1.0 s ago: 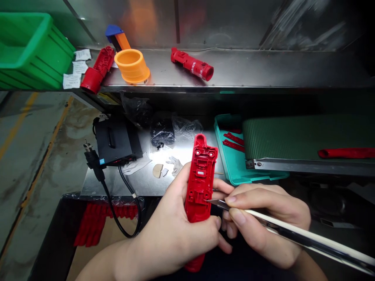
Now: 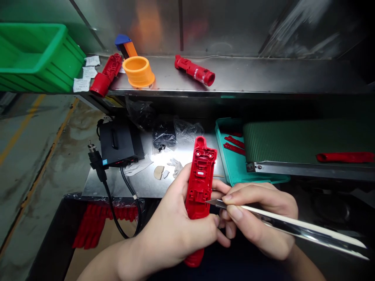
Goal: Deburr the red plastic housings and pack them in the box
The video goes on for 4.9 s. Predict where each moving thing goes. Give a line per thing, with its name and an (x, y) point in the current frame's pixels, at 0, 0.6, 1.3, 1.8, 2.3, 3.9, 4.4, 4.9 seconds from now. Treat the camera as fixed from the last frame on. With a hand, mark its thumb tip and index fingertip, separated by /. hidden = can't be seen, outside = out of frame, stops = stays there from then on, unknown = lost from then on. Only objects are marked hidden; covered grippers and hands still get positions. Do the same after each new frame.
red plastic housing: (199, 195) (196, 197) (196, 197) (197, 197) (187, 178) (166, 207) stops
utility knife: (287, 226) (283, 225) (282, 224) (279, 223) (248, 239) (274, 249) (275, 247) (276, 245)
left hand: (232, 228)/(222, 186) (233, 223)/(221, 188) (236, 225)/(220, 186) (237, 224)/(221, 188) (226, 212)/(202, 177) (214, 222)/(200, 196) (213, 216)/(197, 186) (214, 217)/(202, 190)
right hand: (225, 210)/(224, 207) (225, 211)/(225, 209) (227, 212)/(227, 209) (228, 210)/(228, 206) (222, 236)/(230, 221) (219, 223)/(215, 214) unknown

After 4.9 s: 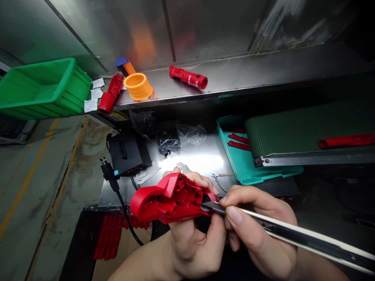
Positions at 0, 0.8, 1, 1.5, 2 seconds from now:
red plastic housing: (173, 200) (188, 185) (203, 185) (215, 171) (150, 195)
utility knife: (287, 234) hidden hidden hidden (175, 173)
left hand: (219, 210)/(199, 181) (193, 169)/(197, 163) (193, 169)/(211, 166) (223, 176)/(215, 159) (152, 195)/(144, 186)
right hand: (225, 215)/(221, 209) (208, 172)/(207, 167) (214, 182)/(214, 182) (220, 180)/(220, 186) (181, 186)/(183, 189)

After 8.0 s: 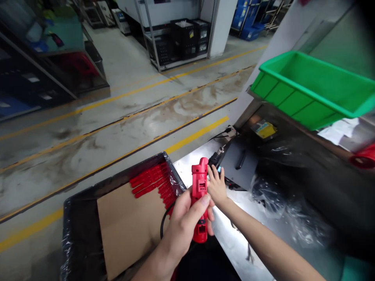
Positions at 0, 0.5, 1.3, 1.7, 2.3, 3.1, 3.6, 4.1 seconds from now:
red plastic housing: (200, 199) (323, 278) outside outside outside hidden hidden outside
white cloth: (260, 244) (260, 244) (263, 236) outside outside (322, 268) stops
left hand: (207, 193)/(212, 200) outside/(324, 280) outside outside outside unknown
right hand: (205, 183)/(200, 173) (271, 264)/(270, 263) (274, 256)/(274, 249) outside unknown

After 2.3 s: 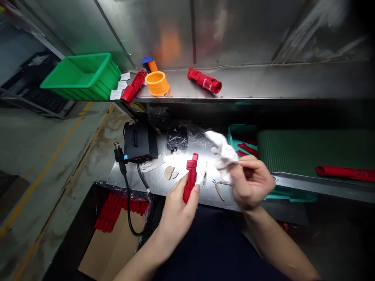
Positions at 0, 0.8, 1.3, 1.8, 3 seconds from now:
red plastic housing: (190, 179) (188, 188) (200, 192) (185, 193) (173, 183)
white cloth: (223, 154) (211, 158) stops
small white wad: (175, 175) (175, 175) (175, 175) (175, 175) (175, 187)
left hand: (200, 185)/(201, 185) (198, 183)/(200, 179) (214, 187)/(210, 183) (196, 186)/(190, 188) (177, 191)/(178, 177)
right hand: (228, 163)/(232, 165) (219, 175)/(219, 172) (220, 182)/(218, 181) (214, 184)/(216, 182) (182, 188)/(173, 191)

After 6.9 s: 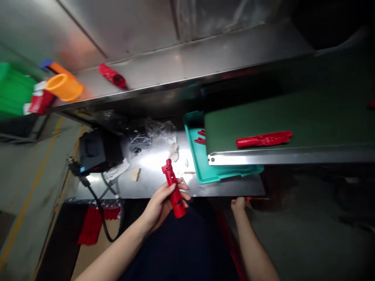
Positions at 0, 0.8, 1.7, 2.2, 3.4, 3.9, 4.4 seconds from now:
red plastic housing: (173, 188) (46, 224) outside outside outside outside outside
left hand: (177, 184)/(182, 183) (7, 231)/(50, 212) outside outside/(6, 210) (12, 244)/(12, 227) outside/(24, 237) outside/(27, 242)
right hand: (235, 187)/(234, 186) (69, 224)/(64, 208) outside outside outside outside outside

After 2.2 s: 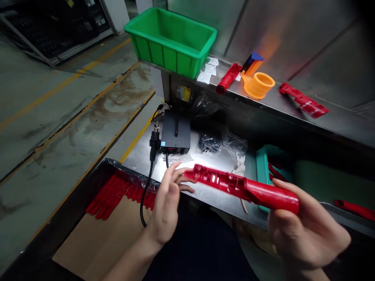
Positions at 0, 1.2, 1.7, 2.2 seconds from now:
red plastic housing: (240, 187) (191, 193) (197, 203) (195, 204)
left hand: (173, 182)/(182, 164) (193, 208)/(190, 187) (184, 220)/(208, 206) (161, 203)/(191, 209)
right hand: (265, 208)/(271, 184) (182, 194)/(195, 176) (193, 198)/(190, 187) (179, 203)/(200, 190)

